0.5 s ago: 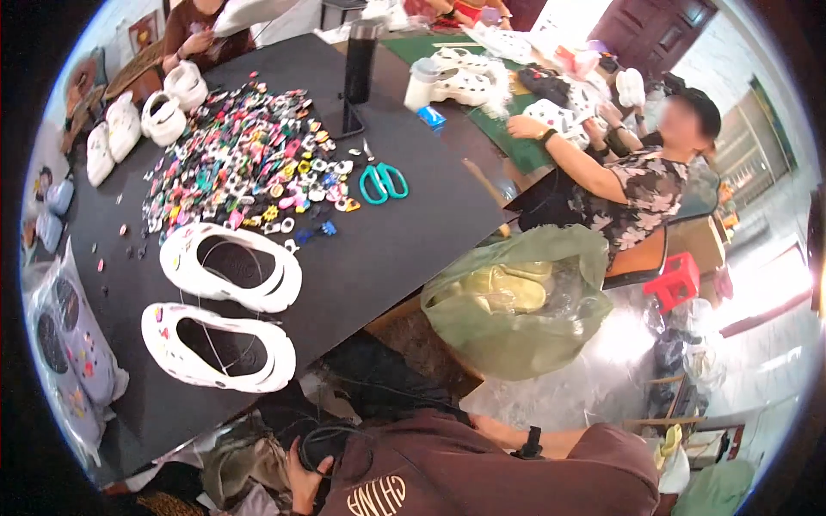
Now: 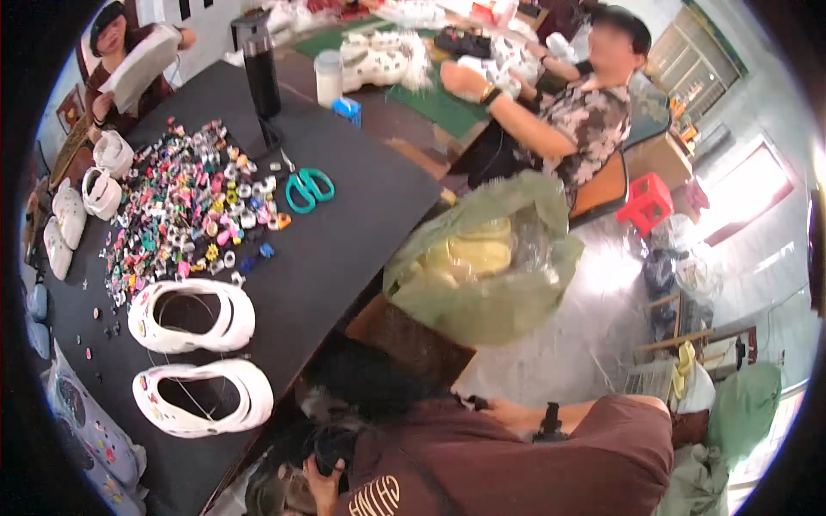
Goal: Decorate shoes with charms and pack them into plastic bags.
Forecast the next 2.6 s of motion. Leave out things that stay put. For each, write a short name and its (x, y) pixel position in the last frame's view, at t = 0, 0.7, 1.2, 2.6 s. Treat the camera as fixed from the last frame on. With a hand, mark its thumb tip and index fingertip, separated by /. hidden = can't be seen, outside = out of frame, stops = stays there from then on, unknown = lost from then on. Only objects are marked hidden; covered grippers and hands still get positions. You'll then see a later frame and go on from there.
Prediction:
left hand: (343, 459)/(313, 448) (330, 470)/(307, 454) (331, 439)/(336, 418) (446, 408)/(438, 400)
right hand: (478, 414)/(478, 414) (487, 406)/(475, 408) (471, 428)/(458, 412) (445, 416)/(446, 403)

